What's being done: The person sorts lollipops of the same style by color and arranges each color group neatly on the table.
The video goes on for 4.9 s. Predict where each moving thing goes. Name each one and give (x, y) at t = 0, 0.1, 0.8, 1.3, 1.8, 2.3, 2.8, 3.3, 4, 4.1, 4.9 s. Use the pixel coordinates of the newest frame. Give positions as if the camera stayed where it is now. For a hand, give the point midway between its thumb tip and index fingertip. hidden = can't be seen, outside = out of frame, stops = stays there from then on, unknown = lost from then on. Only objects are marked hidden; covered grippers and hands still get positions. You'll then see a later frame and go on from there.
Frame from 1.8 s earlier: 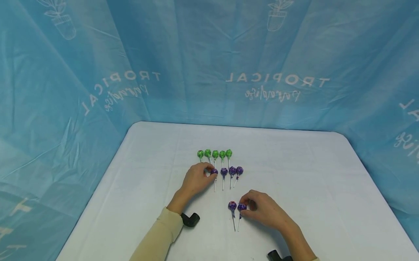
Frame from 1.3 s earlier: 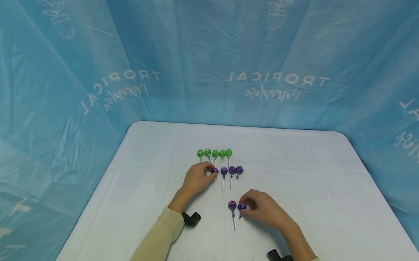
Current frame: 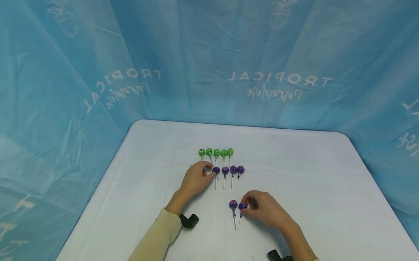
purple lollipop: (242, 210) (242, 210) (242, 210) (242, 210) (242, 208) (243, 208) (244, 205) (245, 195) (249, 181) (249, 180) (247, 175)
left hand: (215, 171) (215, 171) (225, 183) (232, 193) (235, 200) (236, 203) stops
right hand: (243, 208) (243, 208) (243, 208) (243, 208) (243, 207) (243, 207) (244, 204) (247, 194) (251, 179) (251, 178) (249, 173)

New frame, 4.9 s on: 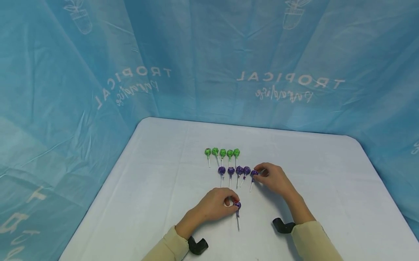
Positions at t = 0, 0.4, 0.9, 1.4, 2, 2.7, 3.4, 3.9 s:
purple lollipop: (238, 209) (238, 208) (237, 208) (235, 206) (227, 196) (221, 189) (215, 181) (214, 176)
left hand: (240, 206) (239, 205) (238, 205) (236, 202) (227, 192) (221, 186) (215, 177) (214, 173)

